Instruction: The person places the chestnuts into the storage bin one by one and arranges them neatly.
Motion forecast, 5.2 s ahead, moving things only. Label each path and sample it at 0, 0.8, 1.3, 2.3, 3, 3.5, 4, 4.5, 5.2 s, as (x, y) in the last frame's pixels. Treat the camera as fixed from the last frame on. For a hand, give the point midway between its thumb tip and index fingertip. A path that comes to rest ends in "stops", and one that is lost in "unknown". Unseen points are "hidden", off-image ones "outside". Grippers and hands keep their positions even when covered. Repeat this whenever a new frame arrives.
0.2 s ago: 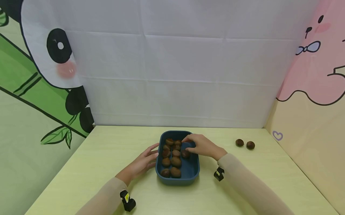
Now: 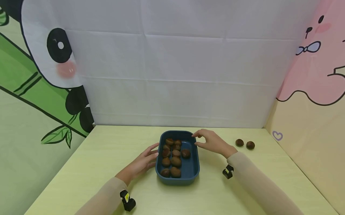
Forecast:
brown chestnut: (251, 145) (251, 145) (250, 145) (250, 140) (229, 137) (208, 139) (193, 151) (187, 160) (187, 160)
right hand: (189, 140) (235, 134) (243, 141) (241, 138) (221, 136) (201, 140) (182, 154) (180, 162) (181, 161)

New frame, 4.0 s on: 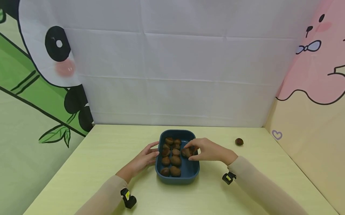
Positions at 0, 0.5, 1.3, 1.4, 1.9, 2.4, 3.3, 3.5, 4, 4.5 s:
brown chestnut: (192, 150) (187, 159) stops
brown chestnut: (239, 142) (239, 142) (239, 142) (239, 142) (239, 142) (239, 141) (239, 141) (239, 141) (230, 137) (215, 135)
right hand: (182, 153) (179, 161) (180, 161) (180, 159) (193, 141) (220, 133) (232, 140) (231, 140) (222, 135) (207, 135)

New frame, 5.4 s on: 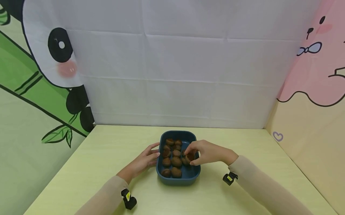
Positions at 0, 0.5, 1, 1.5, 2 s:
brown chestnut: (191, 156) (189, 165) (188, 169) (188, 171) (187, 173)
right hand: (183, 159) (181, 169) (181, 172) (180, 170) (183, 158)

